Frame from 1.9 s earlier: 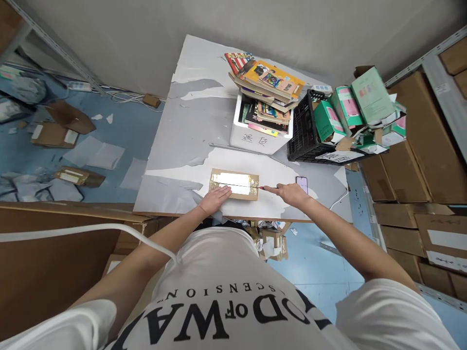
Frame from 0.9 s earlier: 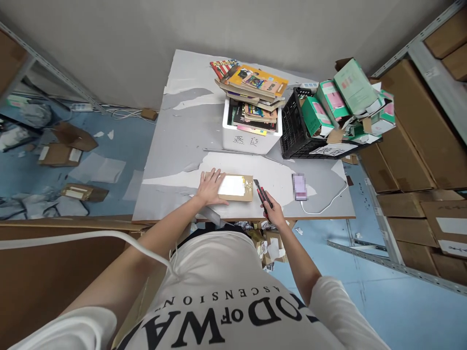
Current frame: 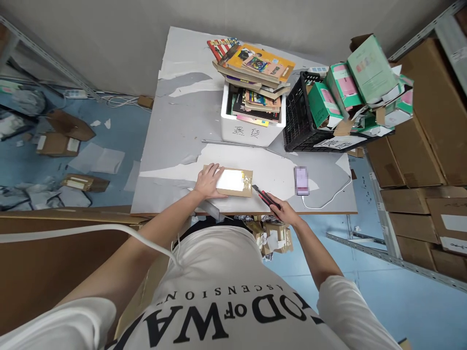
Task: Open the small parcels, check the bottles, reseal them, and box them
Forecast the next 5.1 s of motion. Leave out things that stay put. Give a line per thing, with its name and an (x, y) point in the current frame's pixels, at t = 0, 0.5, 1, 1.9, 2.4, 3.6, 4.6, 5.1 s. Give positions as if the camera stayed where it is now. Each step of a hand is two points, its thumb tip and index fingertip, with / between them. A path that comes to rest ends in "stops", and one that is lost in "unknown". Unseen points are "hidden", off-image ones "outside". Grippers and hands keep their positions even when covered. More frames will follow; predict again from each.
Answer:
red and black utility knife: (266, 197) (269, 196) (248, 190) (241, 159) (243, 198) (248, 186) (249, 178) (250, 198)
left hand: (226, 197)/(224, 168) (217, 174)/(211, 158) (204, 175)/(206, 173) (212, 196)/(214, 188) (224, 158)/(223, 153) (216, 190)/(218, 162) (222, 191)/(220, 164) (222, 191)/(220, 164)
right hand: (269, 207)/(266, 193) (271, 197)/(270, 194) (260, 186)/(260, 186) (256, 166)/(257, 166) (250, 205)/(250, 201) (259, 190)/(262, 178) (263, 191)/(260, 178) (262, 208)/(259, 194)

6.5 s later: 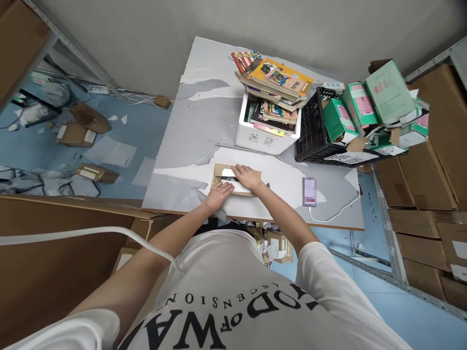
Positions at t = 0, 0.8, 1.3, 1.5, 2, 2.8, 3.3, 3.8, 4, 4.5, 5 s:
green product carton: hidden hidden (237, 178) (237, 178) (237, 178) (237, 178) (237, 178) (234, 176) (236, 176) (243, 179) (256, 183)
crumpled white paper and plastic wrap: hidden hidden (232, 179) (232, 179) (232, 179) (232, 179) (230, 180) (236, 176) (236, 177) (248, 177) (266, 180)
left hand: (227, 193)/(235, 189) (216, 193)/(219, 165) (215, 189)/(219, 167) (214, 189)/(220, 168) (232, 186)/(231, 187) (226, 197)/(213, 166) (224, 173)/(224, 168) (221, 180)/(220, 181) (218, 180)/(218, 182) (219, 178)/(218, 178) (235, 184)/(232, 180)
right hand: (236, 176)/(230, 168) (229, 188)/(228, 175) (229, 192)/(225, 190) (229, 205)/(224, 194) (243, 184)/(241, 187) (248, 195)/(261, 180) (234, 186)/(226, 169) (241, 183)/(235, 180) (242, 182)/(236, 179) (247, 178)/(243, 177) (264, 170)/(263, 173)

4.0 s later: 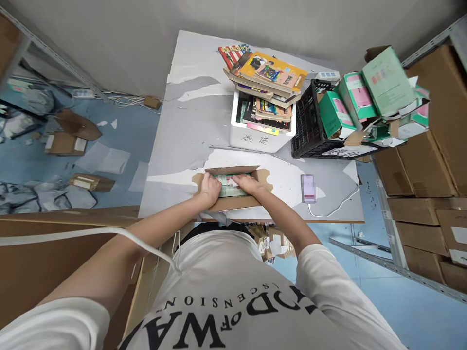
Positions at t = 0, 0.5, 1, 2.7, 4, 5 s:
small brown cardboard parcel: (232, 187) (232, 185) (231, 183) (231, 185) (221, 159) (221, 159)
green product carton: (231, 185) (238, 188) (250, 195) hidden (220, 224) (230, 230)
crumpled white paper and plastic wrap: (232, 181) (244, 181) (263, 183) (184, 192) stops
left hand: (215, 185)/(215, 187) (215, 183)/(215, 182) (232, 189)/(228, 184) (216, 202)/(219, 202) (228, 203)/(233, 191) (239, 213)/(239, 198)
right hand: (239, 184)/(233, 181) (244, 181)/(240, 180) (261, 172)/(260, 175) unknown

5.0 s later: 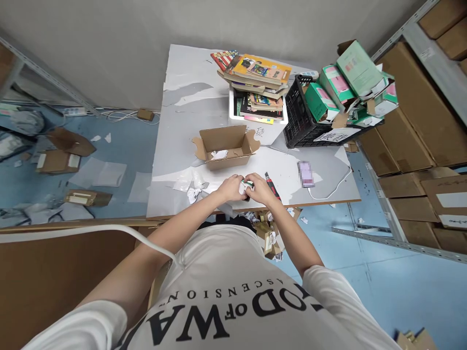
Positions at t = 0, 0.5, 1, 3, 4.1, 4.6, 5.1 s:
green product carton: (247, 189) (242, 189) (246, 189) (246, 186) (260, 190) stops
pink bottle: hidden (243, 185) (247, 183) (264, 166) (249, 170) (253, 158) (252, 162)
left hand: (246, 196)/(244, 184) (232, 183)/(237, 170) (247, 194)/(247, 176) (247, 189)/(240, 171) (248, 197)/(249, 178) (239, 184)/(236, 177) (254, 191)/(240, 178)
right hand: (250, 189)/(244, 184) (250, 187)/(250, 182) (256, 175)/(256, 174) (293, 171)/(291, 158) (263, 137)/(254, 136) (277, 126)/(270, 111) (267, 131)/(273, 108)

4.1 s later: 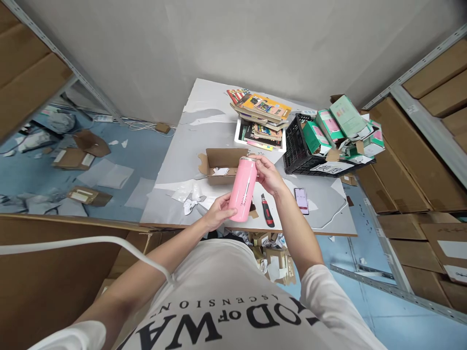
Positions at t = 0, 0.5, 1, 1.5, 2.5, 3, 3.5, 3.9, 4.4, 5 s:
green product carton: (250, 210) (250, 210) (250, 210) (250, 210) (250, 210) (250, 210) (242, 205) stops
pink bottle: (243, 189) (248, 178) (247, 182) (251, 180) (250, 180) (254, 176) (260, 193) (250, 202) (244, 206) (241, 202)
left hand: (238, 213)/(242, 196) (232, 200)/(231, 194) (245, 209)/(235, 195) (235, 200)/(241, 196) (227, 193)/(246, 203) (235, 202)/(233, 194) (246, 216)/(240, 187) (244, 215)/(242, 188) (242, 216)/(241, 186) (241, 215)/(238, 193)
right hand: (257, 162)/(251, 160) (270, 154)/(267, 141) (261, 157)/(270, 139) (272, 161)/(270, 144) (274, 157)/(265, 153) (273, 157)/(273, 154) (274, 189)/(281, 176) (255, 214)/(252, 192) (249, 212)/(238, 203) (247, 210)/(244, 199)

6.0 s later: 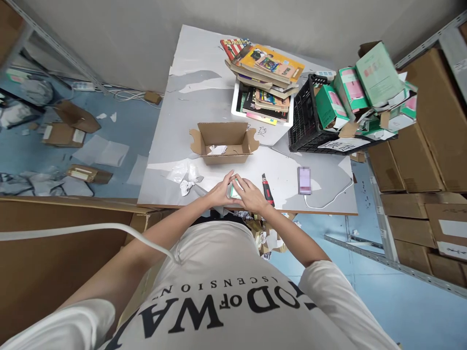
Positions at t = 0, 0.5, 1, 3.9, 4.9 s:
green product carton: (234, 191) (236, 189) (245, 185) hidden (422, 86)
left hand: (237, 202)/(235, 171) (225, 202)/(225, 183) (215, 200)/(214, 190) unknown
right hand: (234, 201)/(231, 184) (231, 199)/(230, 186) (247, 187)/(247, 175) unknown

